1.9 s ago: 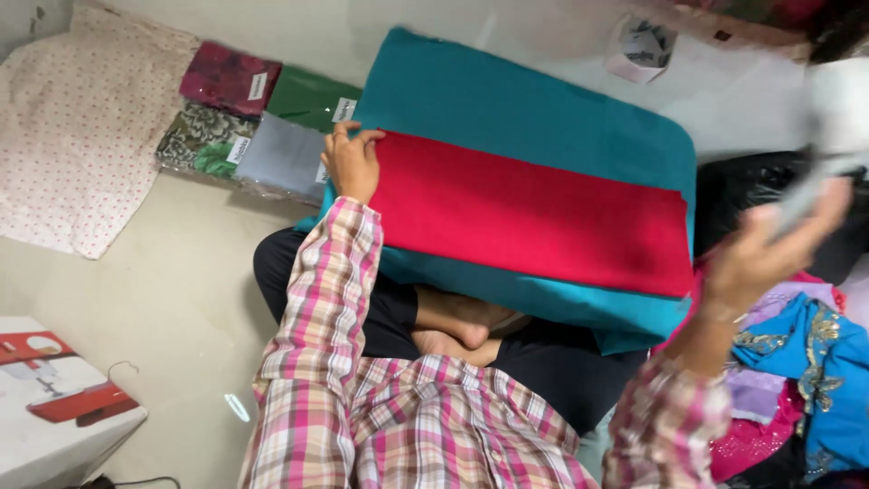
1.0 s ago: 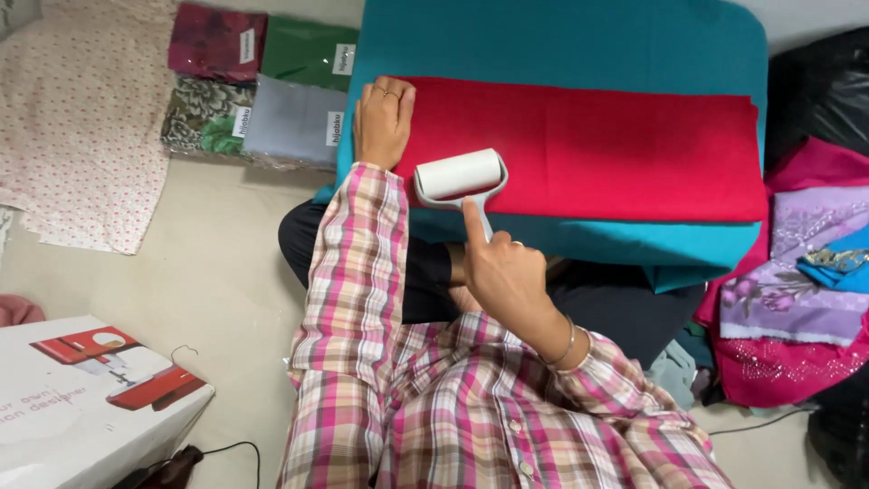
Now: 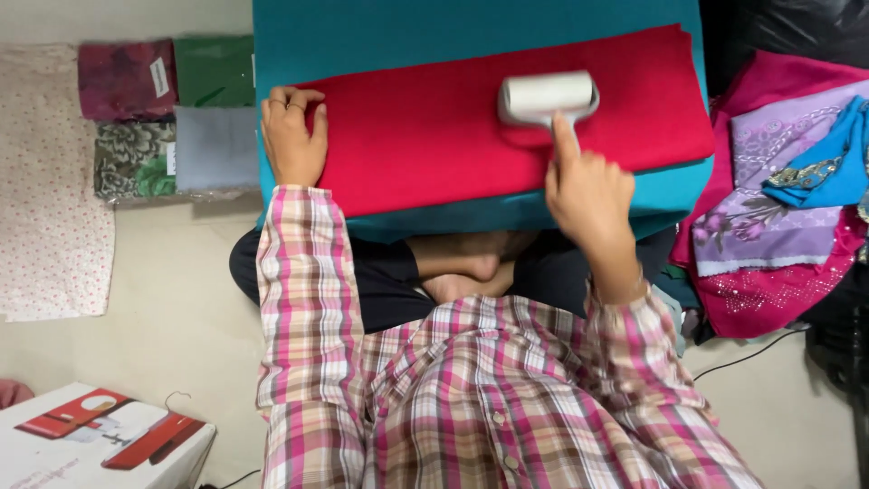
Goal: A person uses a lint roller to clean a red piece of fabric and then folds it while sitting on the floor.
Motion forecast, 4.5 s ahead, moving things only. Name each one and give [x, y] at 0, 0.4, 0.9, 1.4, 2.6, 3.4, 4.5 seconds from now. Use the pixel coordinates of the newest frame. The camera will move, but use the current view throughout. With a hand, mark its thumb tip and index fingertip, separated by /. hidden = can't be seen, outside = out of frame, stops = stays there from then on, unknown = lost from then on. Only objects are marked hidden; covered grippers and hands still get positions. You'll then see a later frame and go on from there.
white lint roller: [551, 109] [636, 107] [659, 163] [662, 93] [526, 94] [453, 193] [559, 90]
right hand: [554, 169]/[562, 116] [623, 161]/[635, 122] [646, 229]/[663, 183] [649, 160]/[663, 112] [535, 151]/[535, 105] [477, 254]/[467, 199] [557, 151]/[565, 102]

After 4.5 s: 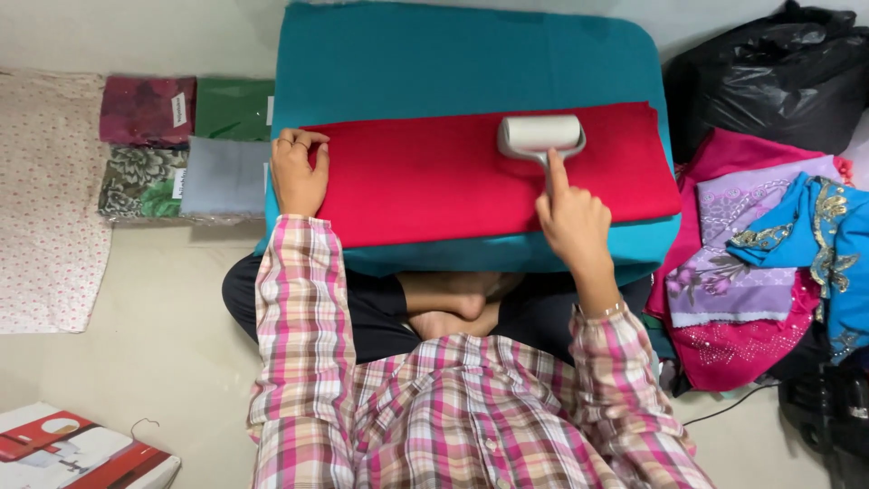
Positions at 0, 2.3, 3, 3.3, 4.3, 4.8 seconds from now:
white lint roller: [545, 145] [806, 20] stops
red fabric: [489, 175] [489, 175] [489, 175] [470, 175] [379, 182] [386, 180]
right hand: [543, 199]/[551, 157] [817, 51]/[843, 38] [658, 158]/[684, 127] [649, 180]/[679, 173] [456, 198]/[452, 146] [432, 201]/[431, 131]

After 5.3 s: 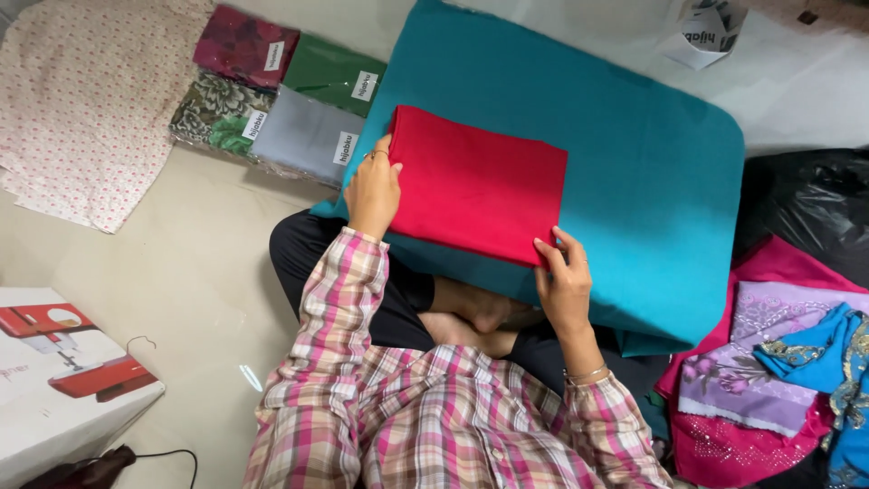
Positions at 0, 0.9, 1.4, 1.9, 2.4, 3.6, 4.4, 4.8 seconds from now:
white lint roller: outside outside outside outside outside hidden [536, 192] [584, 157]
red fabric: [472, 187] [593, 171] [564, 200] stops
left hand: [397, 167]/[389, 141] [502, 144]/[484, 125] [481, 174]/[486, 145] [483, 177]/[491, 162] [484, 176]/[481, 154] [488, 181]/[485, 161] [479, 182]/[483, 168] [482, 183]/[482, 186]
right hand: [539, 259]/[537, 241] [639, 235]/[673, 197] [538, 199]/[555, 160] [710, 196]/[766, 189] [767, 154]/[834, 122] unknown

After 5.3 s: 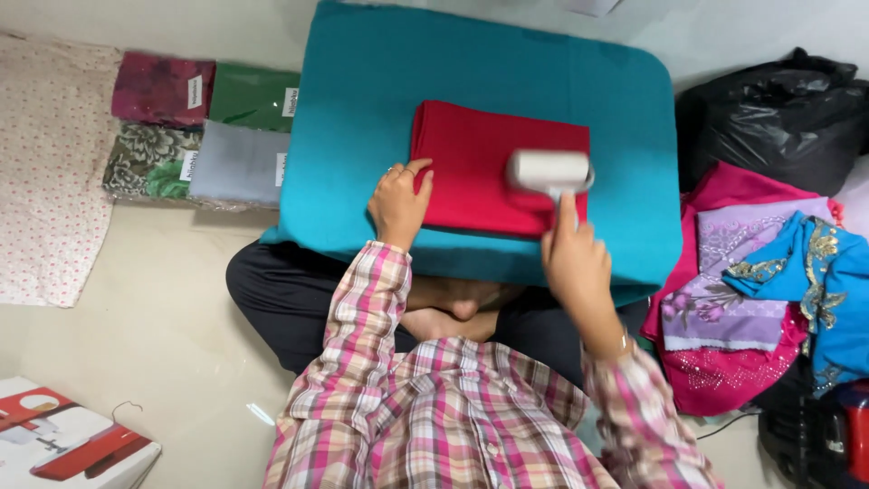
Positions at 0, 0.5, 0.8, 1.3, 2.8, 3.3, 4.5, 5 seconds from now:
white lint roller: [554, 179] [573, 240] [570, 141] [575, 235] [487, 214] [472, 168] [506, 164] [535, 222]
left hand: [432, 174]/[430, 163] [429, 170]/[406, 161] [427, 167]/[407, 170] [424, 167]/[407, 171] [424, 168]/[411, 170] [414, 166]/[405, 157] [429, 176]/[412, 154] [428, 174]/[408, 154]
right hand: [551, 236]/[565, 197] [563, 295]/[580, 257] [556, 194]/[573, 159] [570, 289]/[582, 251] [488, 269]/[496, 229] [469, 223]/[480, 184] [508, 216]/[518, 179] [532, 274]/[546, 239]

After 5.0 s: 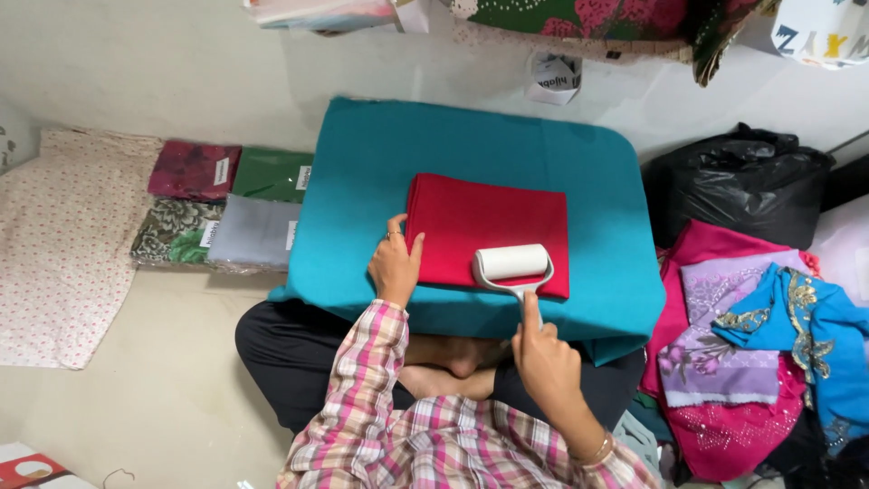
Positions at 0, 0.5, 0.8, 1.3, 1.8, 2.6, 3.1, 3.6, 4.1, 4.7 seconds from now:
white lint roller: [516, 273] [557, 248] [624, 292] [636, 290] [592, 279] [440, 220] [454, 254] [436, 210] [439, 220] [457, 243]
red fabric: [487, 235] [487, 235] [487, 235] [479, 227] [446, 226] [433, 227] stops
left hand: [421, 234]/[403, 217] [441, 240]/[439, 217] [586, 251]/[548, 214] [545, 234]/[538, 232] [436, 223]/[436, 211] [405, 236]/[389, 212] [399, 241]/[392, 228] [394, 240]/[391, 229] [390, 240]/[389, 225] [398, 236]/[386, 223]
right hand: [520, 323]/[530, 289] [553, 296]/[568, 264] [628, 346]/[639, 316] [642, 353]/[658, 321] [608, 340]/[618, 307] [467, 263]/[460, 229] [476, 303]/[470, 262] [451, 256]/[451, 221] [457, 269]/[456, 232] [481, 289]/[474, 252]

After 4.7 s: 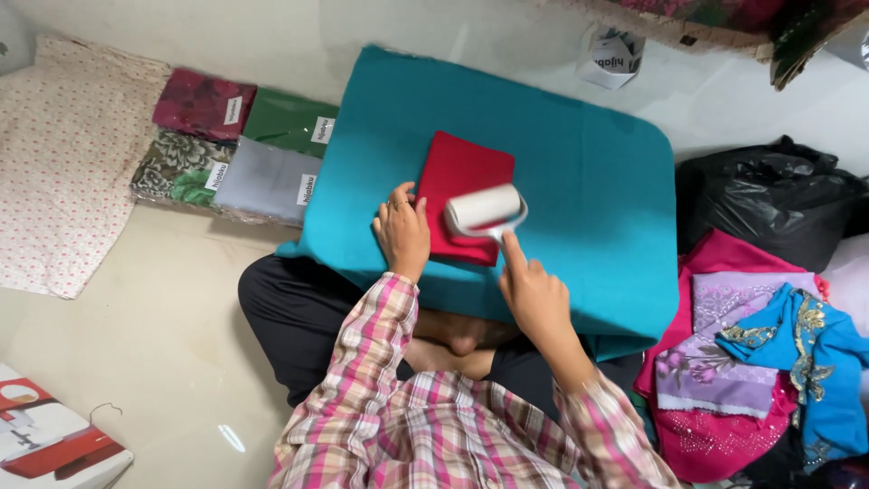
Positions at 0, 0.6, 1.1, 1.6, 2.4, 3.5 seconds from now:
white lint roller: [487, 219] [501, 243] [561, 264] [655, 257] [530, 227] [494, 246]
red fabric: [463, 197] [463, 197] [476, 202] [505, 210] stops
left hand: [424, 203]/[413, 187] [444, 201]/[417, 198] [461, 195]/[442, 181] [495, 243]/[504, 229] [475, 259]/[473, 256] [478, 256]/[479, 246]
right hand: [505, 270]/[504, 230] [516, 299]/[516, 258] [586, 322]/[588, 284] [658, 323]/[675, 286] [548, 276]/[545, 239] [519, 297]/[511, 256]

